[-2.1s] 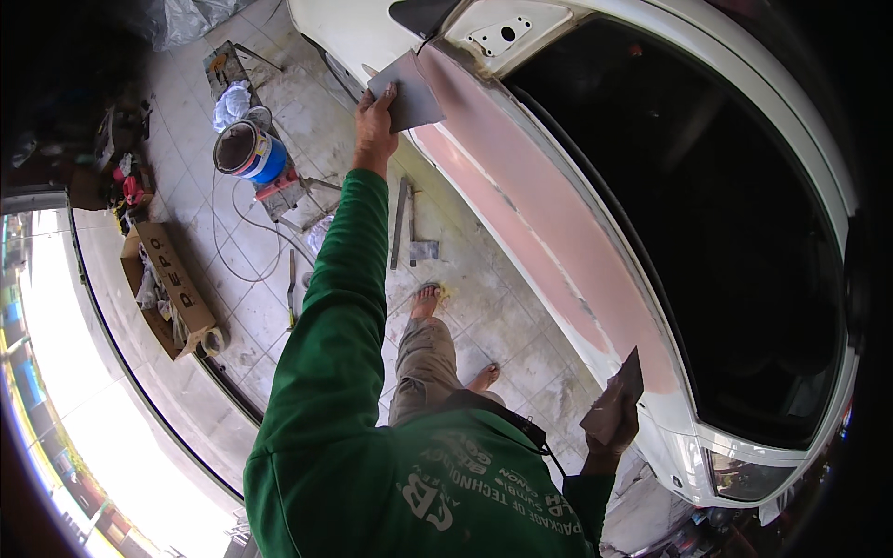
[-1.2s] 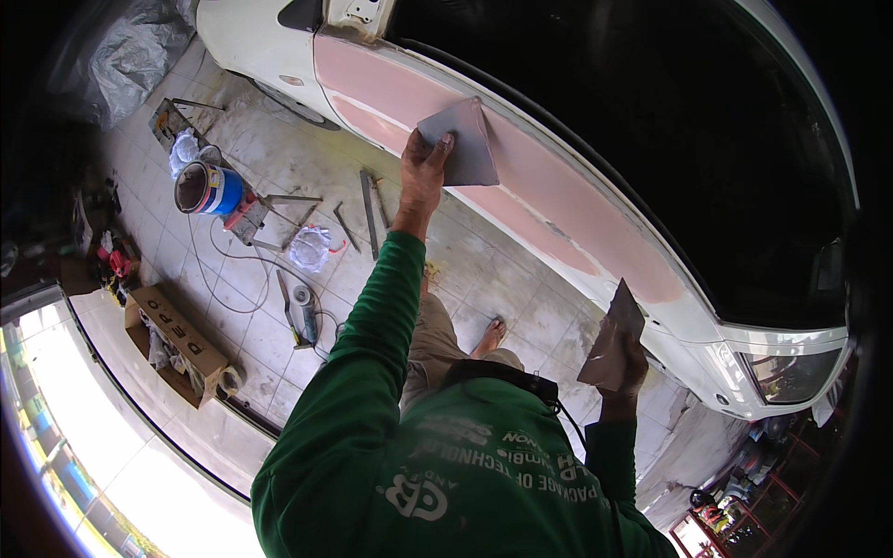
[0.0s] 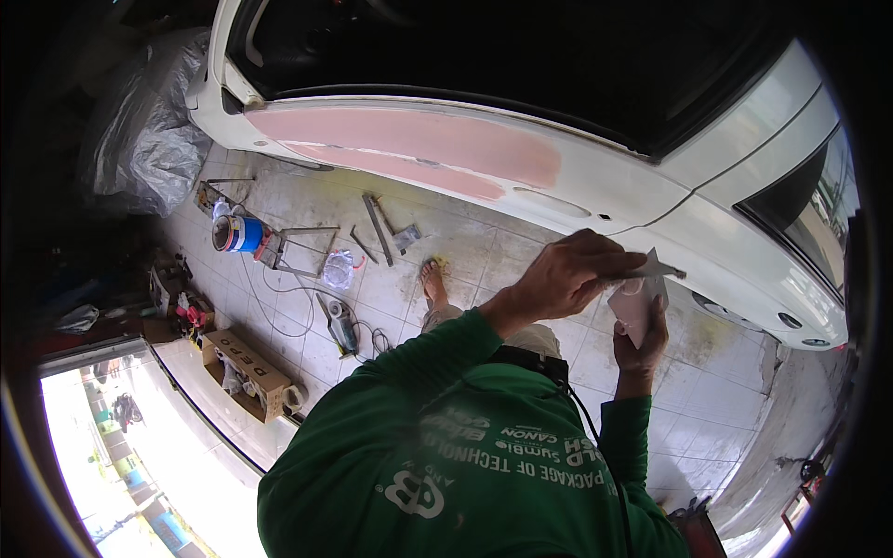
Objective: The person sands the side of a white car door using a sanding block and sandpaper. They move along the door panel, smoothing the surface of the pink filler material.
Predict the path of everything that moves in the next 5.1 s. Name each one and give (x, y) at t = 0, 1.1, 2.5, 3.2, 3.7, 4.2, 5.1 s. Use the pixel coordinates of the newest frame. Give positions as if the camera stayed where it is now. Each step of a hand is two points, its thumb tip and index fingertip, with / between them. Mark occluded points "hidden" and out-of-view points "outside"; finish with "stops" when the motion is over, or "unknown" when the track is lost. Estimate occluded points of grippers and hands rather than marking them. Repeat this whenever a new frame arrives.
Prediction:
gray metal filler spreader: (639, 269) (359, 260) (339, 204) (270, 135) (297, 136) (341, 145) (355, 187)
metal plate with pink filler: (638, 300) (421, 244) (495, 260) (483, 237) (486, 245) (498, 261) (472, 238)
left hand: (616, 279)/(637, 255) (361, 277)/(357, 258) (325, 211)/(334, 193) (271, 136)/(271, 133) (302, 140)/(295, 133) (354, 147)/(337, 140) (359, 195)/(353, 180)
right hand: (663, 303)/(643, 281) (427, 251)/(412, 247) (507, 264)/(504, 248) (488, 234)/(488, 219) (493, 244)/(490, 230) (507, 259)/(503, 246) (479, 237)/(476, 222)

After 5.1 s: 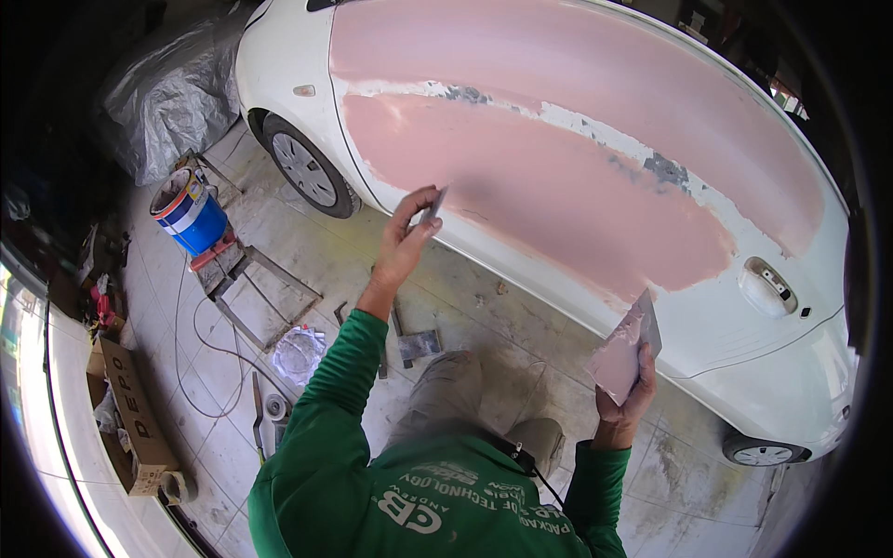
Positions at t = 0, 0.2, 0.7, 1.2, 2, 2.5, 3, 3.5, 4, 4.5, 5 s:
gray metal filler spreader: (434, 206) (349, 128) (494, 269) (481, 253) (369, 80) (495, 121) (649, 225) (767, 248) (749, 230) (694, 193) (635, 162)
metal plate with pink filler: (625, 350) (622, 342) (553, 263) (548, 265) (637, 344) (655, 381) (659, 400) (691, 430) (676, 424) (670, 415) (657, 394)
left hand: (437, 222)/(435, 194) (341, 133)/(342, 116) (489, 320)/(519, 278) (468, 282)/(491, 239) (374, 87)/(370, 85) (525, 136)/(491, 110) (669, 264)/(659, 216) (739, 307)/(770, 288) (737, 280)/(758, 257) (689, 255)/(710, 224) (636, 226)/(658, 192)
right hand: (647, 348)/(637, 324) (644, 332)/(631, 310) (554, 259)/(553, 250) (584, 259)/(561, 240) (662, 342)/(647, 320) (681, 382)/(669, 359) (687, 403)/(673, 377) (708, 438)/(710, 410) (695, 432)/(695, 405) (691, 420)/(688, 394) (679, 398)/(673, 371)

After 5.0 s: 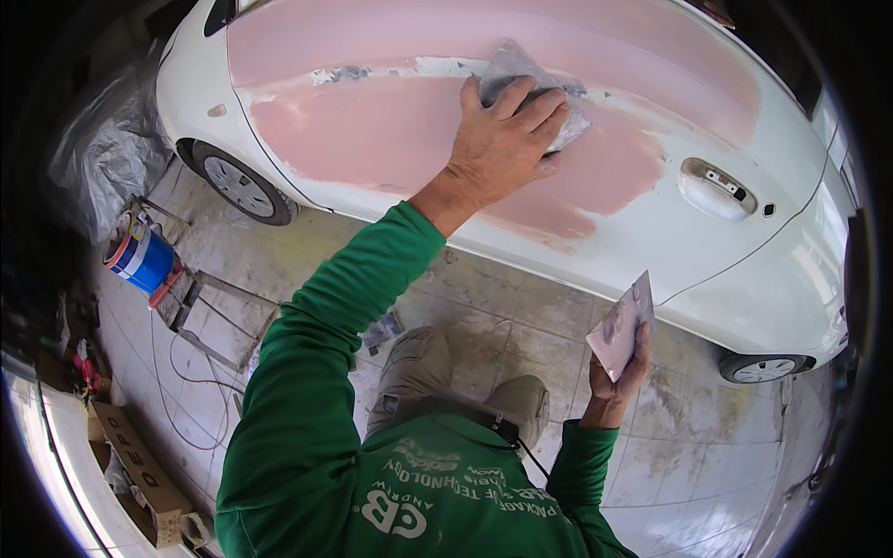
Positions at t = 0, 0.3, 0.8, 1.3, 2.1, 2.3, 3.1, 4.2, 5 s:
gray metal filler spreader: (530, 92) (488, 87) (425, 90) (373, 91) (302, 101) (291, 103) (271, 146) (316, 91) (433, 277)
metal plate with pink filler: (622, 328) (610, 316) (586, 297) (559, 278) (510, 252) (501, 248) (418, 231) (480, 270) (526, 284)
left hand: (549, 157)/(561, 114) (511, 151)/(519, 107) (450, 140)/(453, 98) (395, 134)/(397, 93) (322, 131)/(321, 95) (310, 131)/(308, 95) (276, 163)/(281, 135) (338, 92)/(315, 84) (428, 293)/(442, 269)
right hand: (648, 327)/(635, 300) (635, 315)/(621, 289) (610, 292)/(594, 267) (583, 267)/(567, 248) (529, 238)/(515, 224) (519, 234)/(504, 220) (436, 207)/(419, 203) (503, 255)/(479, 248) (560, 274)/(529, 258)

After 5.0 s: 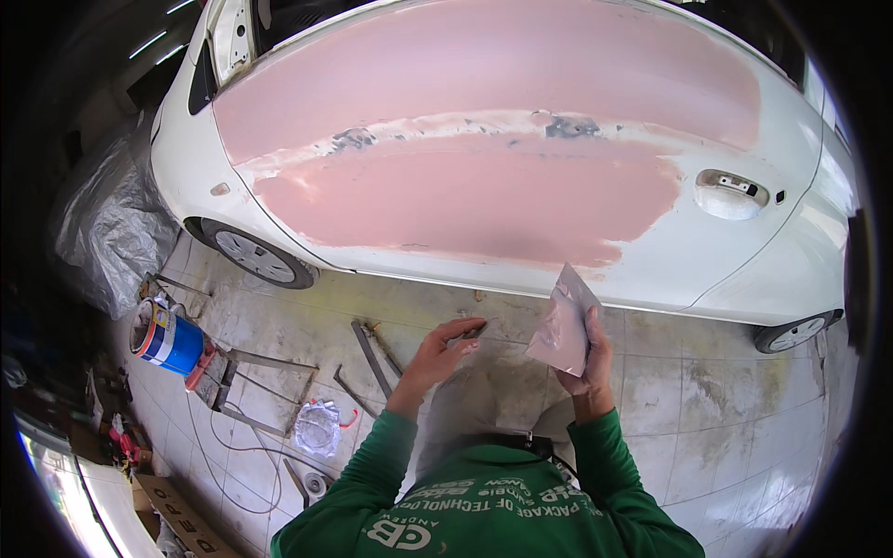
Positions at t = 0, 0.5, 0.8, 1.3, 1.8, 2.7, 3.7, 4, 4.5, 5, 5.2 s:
gray metal filler spreader: (473, 331) (571, 376) (603, 355) (575, 363) (621, 225) (645, 232) (661, 192) (634, 225) (588, 294) (666, 180) (633, 249)
metal plate with pink filler: (564, 322) (597, 350) (637, 331) (621, 319) (661, 370) (667, 384) (667, 387) (667, 389) (678, 396) (666, 397) (667, 399)
left hand: (471, 347)/(481, 321) (565, 399)/(580, 369) (599, 400)/(622, 358) (572, 391)/(586, 355) (607, 250)/(633, 208) (628, 256)/(667, 220) (638, 216)/(680, 180) (622, 245)/(657, 210) (581, 308)/(604, 288) (640, 203)/(680, 172) (620, 268)/(655, 234)
right hand: (594, 307)/(563, 296) (611, 342)/(589, 337) (657, 322)/(633, 312) (638, 315)/(627, 299) (683, 364)/(668, 350) (686, 380)/(674, 368) (688, 383)/(674, 368) (687, 384)/(673, 373) (698, 390)/(686, 377) (686, 391)/(672, 380) (687, 392)/(673, 382)

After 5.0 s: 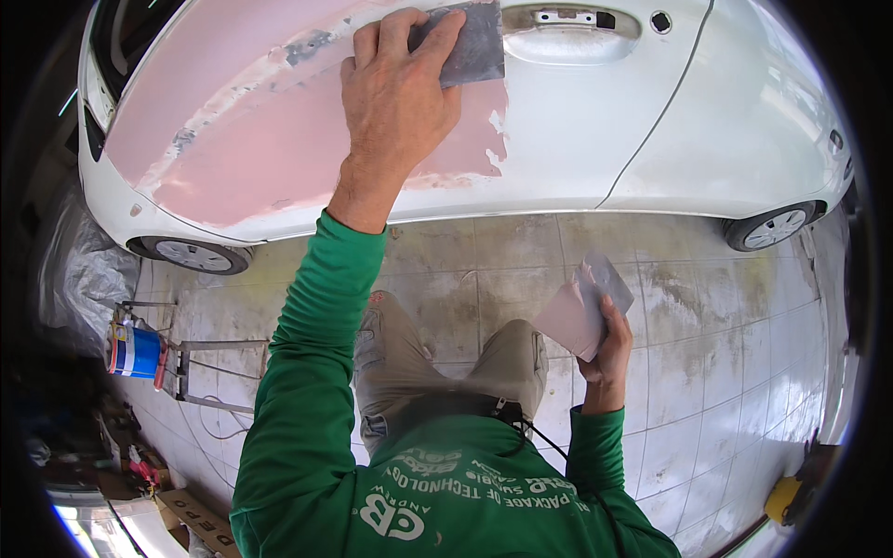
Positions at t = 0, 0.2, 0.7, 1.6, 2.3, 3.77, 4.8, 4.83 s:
gray metal filler spreader: (453, 45) (471, 138) (464, 148) (472, 204) (479, 158) (433, 205) stops
metal plate with pink filler: (583, 307) (586, 309) (589, 308) (596, 299) (585, 302) (591, 301) (576, 290) (577, 291)
left hand: (435, 82)/(465, 27) (467, 164)/(490, 113) (459, 177)/(484, 128) (463, 226)/(486, 186) (472, 183)/(496, 136) (424, 214)/(444, 191) (429, 219)/(450, 190) (430, 223)/(450, 193)
right hand: (607, 298)/(590, 286) (610, 299)/(593, 289) (615, 300)/(597, 285) (618, 290)/(601, 274) (609, 293)/(591, 280) (614, 288)/(595, 272) (600, 278)/(582, 265) (600, 277)/(582, 264)

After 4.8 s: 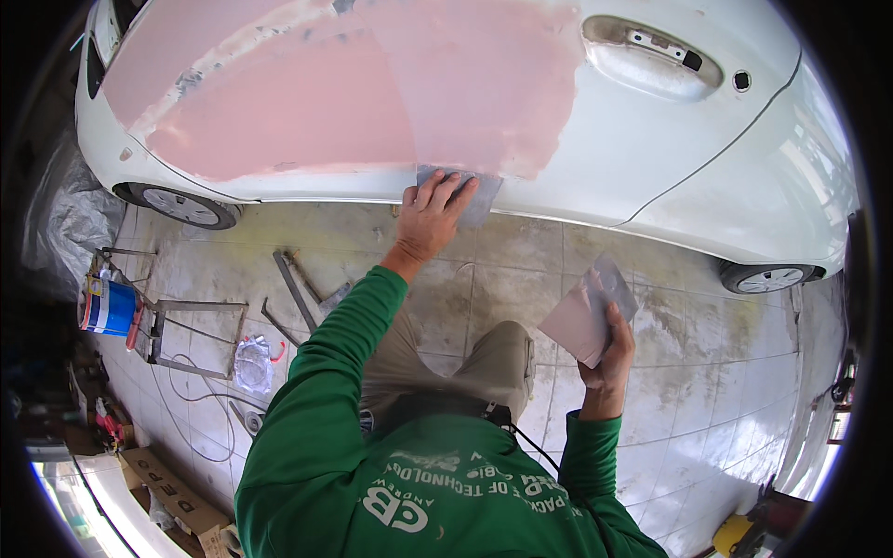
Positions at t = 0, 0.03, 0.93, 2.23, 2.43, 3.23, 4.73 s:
gray metal filler spreader: (459, 194) (459, 198) (361, 69) (356, 28) (407, 72) (290, 82) (353, 111)
metal plate with pink filler: (587, 311) (588, 312) (586, 263) (601, 311) (605, 315) (591, 303) (573, 300)
left hand: (446, 208)/(476, 182) (446, 212)/(475, 186) (332, 100)/(366, 47) (334, 59)/(359, 5) (381, 100)/(418, 47) (272, 109)/(290, 54) (336, 136)/(361, 92)
right hand: (614, 305)/(597, 286) (615, 304)/(597, 285) (628, 250)/(599, 239) (638, 305)/(615, 288) (641, 308)/(618, 292) (628, 293)/(604, 279) (609, 288)/(586, 275)

